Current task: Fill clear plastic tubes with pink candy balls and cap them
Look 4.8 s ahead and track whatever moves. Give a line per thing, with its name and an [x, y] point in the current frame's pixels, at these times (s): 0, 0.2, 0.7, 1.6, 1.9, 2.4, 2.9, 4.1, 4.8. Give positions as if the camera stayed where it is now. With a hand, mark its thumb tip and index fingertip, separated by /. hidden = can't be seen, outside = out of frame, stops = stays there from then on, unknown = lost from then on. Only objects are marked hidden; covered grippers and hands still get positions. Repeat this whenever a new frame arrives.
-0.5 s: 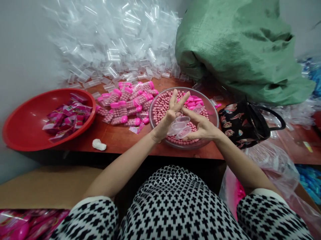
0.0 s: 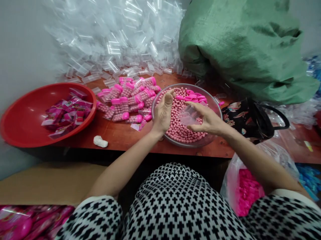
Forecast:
clear plastic tube: [191, 118] hidden hidden [183, 114] [187, 111] [183, 113] [185, 113] [180, 110] [179, 112]
left hand: [167, 93]/[176, 92] [161, 98]/[167, 94] [169, 104]/[169, 105] [183, 113]/[181, 110] [188, 115]/[186, 109] [186, 118]/[186, 111] [189, 120]/[189, 116] [183, 111]/[181, 105] [186, 115]/[187, 109]
right hand: [187, 126]/[182, 104] [188, 123]/[185, 121] unknown

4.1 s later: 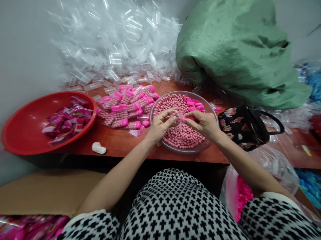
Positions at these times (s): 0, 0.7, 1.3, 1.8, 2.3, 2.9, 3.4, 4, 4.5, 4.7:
clear plastic tube: [176, 117] [176, 119] [171, 120] [175, 120] [177, 123] [147, 110] [124, 101] hidden hidden hidden
clear plastic tube: hidden hidden hidden hidden hidden [174, 124] [180, 121] [182, 117] stops
pink plastic cap: hidden [182, 117] [176, 117] [183, 116] [181, 119] [150, 105] [127, 95] hidden hidden hidden
left hand: [180, 117]/[178, 112] [182, 122]/[184, 116] [178, 120]/[182, 117] [180, 120]/[182, 115] [180, 122]/[183, 118] unknown
right hand: [184, 121]/[185, 117] [185, 120]/[179, 114] [181, 121]/[172, 115] [192, 115]/[189, 112] [183, 118]/[180, 121] [180, 122]/[182, 119] [179, 123]/[183, 119] [203, 114]/[202, 113] [197, 114]/[195, 114] [197, 108]/[195, 109]

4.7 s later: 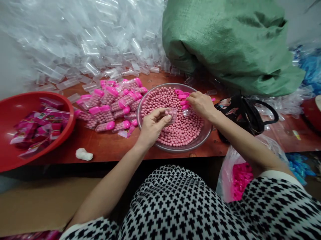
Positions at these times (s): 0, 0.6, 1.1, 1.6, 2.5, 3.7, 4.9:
clear plastic tube: [171, 115] [167, 117] [171, 120] [169, 122] [169, 125] hidden [107, 100]
clear plastic tube: hidden hidden hidden hidden hidden [161, 124] [173, 119]
pink plastic cap: hidden [181, 114] [182, 113] [176, 119] [178, 120] hidden [110, 93]
left hand: [174, 116]/[171, 111] [172, 115]/[171, 110] [174, 118]/[173, 113] [175, 122]/[178, 115] [176, 121]/[176, 114] unknown
right hand: [189, 101]/[187, 102] [177, 111]/[179, 111] [180, 115]/[177, 109] [180, 122]/[170, 114] [196, 120]/[190, 111] [168, 120]/[167, 117] [192, 108]/[190, 110]

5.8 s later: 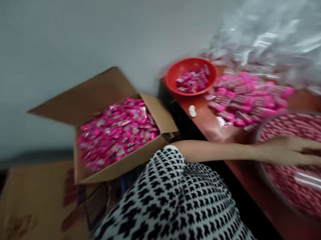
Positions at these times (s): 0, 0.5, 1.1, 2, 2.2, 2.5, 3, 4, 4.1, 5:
clear plastic tube: hidden hidden outside outside outside outside [254, 85] [280, 89] hidden hidden
pink plastic cap: hidden hidden outside outside outside outside [267, 77] [290, 88] hidden hidden

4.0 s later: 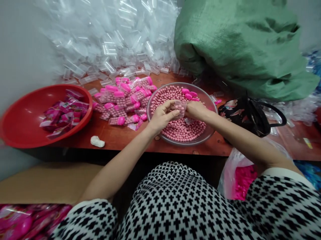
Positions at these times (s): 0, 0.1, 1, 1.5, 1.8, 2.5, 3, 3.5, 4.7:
clear plastic tube: [180, 109] [178, 109] [178, 110] [178, 109] [181, 112] [178, 110] [174, 106] [173, 109] [175, 119]
pink plastic cap: [219, 101] [219, 101] [219, 101] [219, 101] [219, 101] [215, 96] [180, 93] [177, 103] [180, 114]
left hand: [182, 111]/[180, 104] [182, 113]/[180, 105] [180, 116]/[181, 109] [182, 114]/[181, 110] [184, 111]/[181, 108] [182, 109]/[179, 107] [178, 105]/[175, 103] [178, 108]/[178, 105] [180, 120]/[184, 122]

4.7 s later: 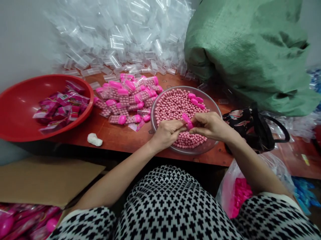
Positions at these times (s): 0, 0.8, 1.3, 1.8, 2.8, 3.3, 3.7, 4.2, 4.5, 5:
clear plastic tube: [181, 125] [183, 118] [181, 118] [128, 87] [124, 103] stops
clear plastic tube: hidden hidden hidden [193, 129] [174, 115] [188, 115] [186, 114] [183, 112] [187, 114] [189, 119]
pink plastic cap: [188, 121] [184, 108] [181, 109] [130, 79] [126, 96] stops
left hand: [186, 127]/[190, 129] [188, 118]/[182, 115] [186, 117]/[182, 114] [138, 82]/[132, 74] [167, 111]/[169, 102] [188, 118]/[186, 113] [176, 108]/[175, 101] [184, 117]/[184, 108] [186, 120]/[187, 113] [186, 122]/[189, 116]
right hand: [189, 129]/[194, 127] [179, 125]/[186, 105] [177, 121]/[182, 109] [197, 124]/[201, 122] [175, 119]/[176, 109] [190, 119]/[191, 109] [182, 117]/[182, 121] [185, 116]/[188, 108] [188, 117]/[186, 108] [190, 123]/[188, 117]

